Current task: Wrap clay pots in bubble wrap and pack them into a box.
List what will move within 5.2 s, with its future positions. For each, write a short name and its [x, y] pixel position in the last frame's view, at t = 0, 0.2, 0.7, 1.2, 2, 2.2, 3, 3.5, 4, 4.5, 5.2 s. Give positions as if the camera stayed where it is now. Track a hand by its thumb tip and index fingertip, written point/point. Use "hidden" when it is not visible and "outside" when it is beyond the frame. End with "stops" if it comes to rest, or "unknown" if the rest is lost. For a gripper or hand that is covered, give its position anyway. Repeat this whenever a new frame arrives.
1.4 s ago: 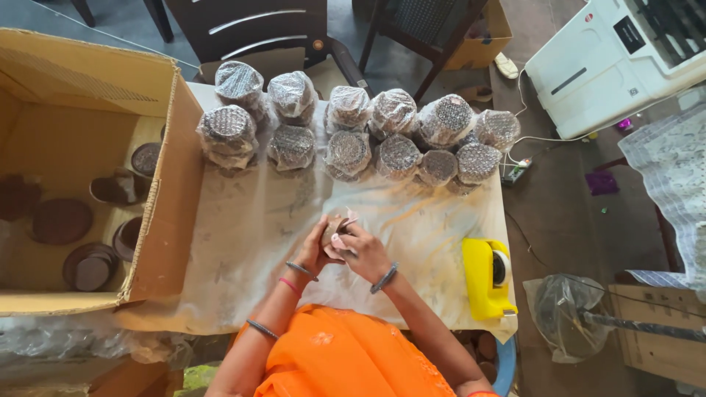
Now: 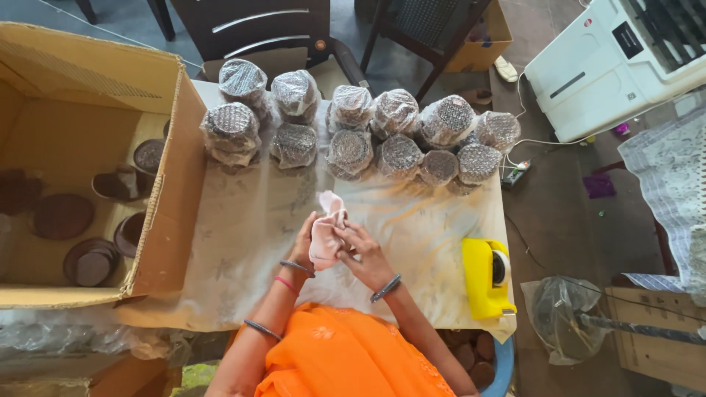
pale pink cloth: [327, 232] [331, 235] [333, 231] [330, 237] [332, 252] [331, 254] [352, 232] [346, 241] [346, 237] [339, 244] [349, 234]
left hand: [315, 213]/[344, 215] [321, 216]/[344, 222] [316, 214]/[339, 211] [324, 222]/[344, 218] [327, 228]/[342, 221] [324, 228]/[345, 227] [330, 225]/[337, 211] [332, 221]/[343, 210] [329, 221]/[342, 208] [331, 225]/[348, 224] [335, 221]/[343, 206]
right hand: [339, 255]/[336, 229] [336, 246]/[343, 233] [360, 227]/[371, 209] [343, 243]/[348, 230] [335, 253]/[337, 247] [335, 256]/[337, 248] [352, 243]/[348, 233] [353, 234]/[347, 231] [342, 244]/[352, 226] [349, 254]/[344, 243] [352, 238]/[350, 228]

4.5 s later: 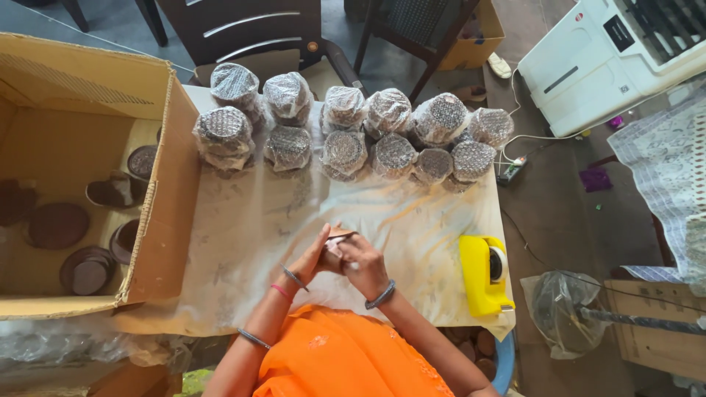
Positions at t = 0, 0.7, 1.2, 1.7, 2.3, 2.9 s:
pale pink cloth: [336, 246] [346, 236] [357, 224] [343, 230] [334, 253] [350, 238]
left hand: [328, 227]/[345, 225] [332, 223]/[340, 207] [316, 220]/[340, 231] [328, 226]/[342, 237] [325, 222]/[344, 223] [324, 224]/[340, 217]
right hand: [346, 255]/[341, 245] [349, 239]/[347, 230] [360, 237]/[355, 222] [345, 238]/[348, 224] [324, 264]/[329, 244] [338, 250]/[336, 247]

